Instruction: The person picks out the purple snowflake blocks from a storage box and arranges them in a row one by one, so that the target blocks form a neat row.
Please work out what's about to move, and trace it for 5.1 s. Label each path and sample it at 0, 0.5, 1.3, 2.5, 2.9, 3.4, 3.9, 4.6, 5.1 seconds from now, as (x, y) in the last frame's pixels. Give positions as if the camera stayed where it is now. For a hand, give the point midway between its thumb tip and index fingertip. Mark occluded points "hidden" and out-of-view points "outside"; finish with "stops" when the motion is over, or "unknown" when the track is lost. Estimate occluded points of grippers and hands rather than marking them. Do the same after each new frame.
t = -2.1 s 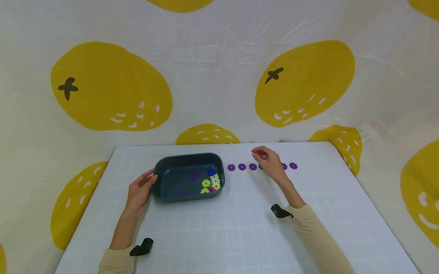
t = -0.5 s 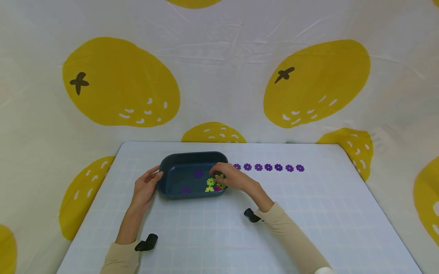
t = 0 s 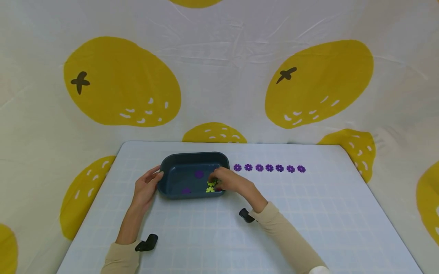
purple snowflake block: hidden hidden (211, 184) (227, 167) (242, 164) (256, 165) (274, 164) (297, 163) (311, 165)
right hand: (210, 188) (211, 191) (208, 185) (227, 167) (241, 164) (258, 164) (276, 163) (300, 163) (315, 164)

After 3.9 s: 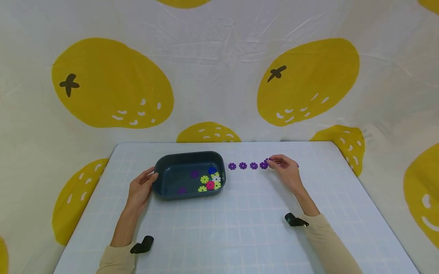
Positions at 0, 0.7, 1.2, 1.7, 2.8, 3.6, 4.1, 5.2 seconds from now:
purple snowflake block: (268, 161) (289, 160) (303, 161) (307, 164) (304, 166) stops
right hand: (269, 161) (293, 160) (307, 161) (311, 165) (311, 163) (292, 157) (273, 154) (227, 157)

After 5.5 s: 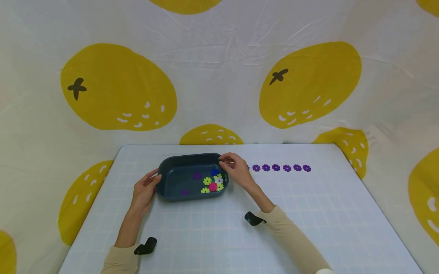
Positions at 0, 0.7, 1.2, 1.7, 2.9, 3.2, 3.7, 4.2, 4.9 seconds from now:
purple snowflake block: (197, 176) (197, 176) (197, 176) (196, 176) (202, 164) (209, 164) (223, 163) (239, 160) (264, 160)
right hand: (219, 161) (203, 166) (195, 172) (195, 177) (200, 167) (209, 166) (223, 163) (240, 160) (265, 160)

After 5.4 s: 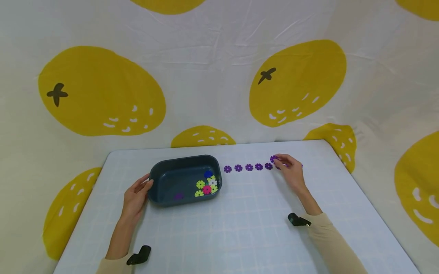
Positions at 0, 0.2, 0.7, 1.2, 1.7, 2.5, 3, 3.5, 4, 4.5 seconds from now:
purple snowflake block: (274, 159) (280, 160) (297, 159) (307, 162) stops
right hand: (276, 159) (283, 158) (301, 158) (312, 161) (313, 162) (314, 161) (303, 161) (289, 160) (270, 158) (250, 158)

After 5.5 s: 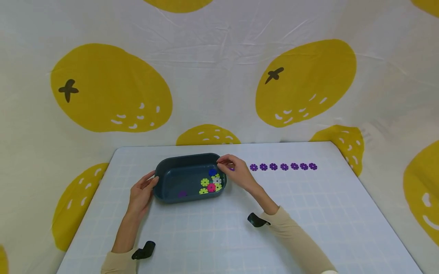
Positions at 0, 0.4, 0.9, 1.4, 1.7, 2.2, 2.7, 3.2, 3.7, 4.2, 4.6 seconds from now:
purple snowflake block: (182, 194) (182, 194) (182, 194) (182, 194) (182, 194) (182, 195) (184, 196) (194, 192) (206, 184) (219, 176) (232, 170)
right hand: (217, 165) (204, 172) (188, 180) (180, 186) (179, 193) (179, 199) (182, 200) (192, 193) (204, 185) (218, 175) (231, 169)

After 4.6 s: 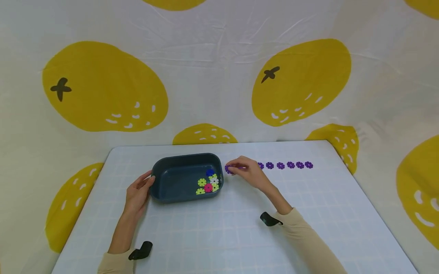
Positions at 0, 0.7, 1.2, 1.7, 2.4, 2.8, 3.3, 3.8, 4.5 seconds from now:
purple snowflake block: (228, 170) (256, 163) (274, 160) (291, 159) (310, 158) (318, 161) (320, 164) stops
right hand: (228, 169) (256, 163) (276, 159) (294, 157) (315, 156) (323, 158) (324, 161) stops

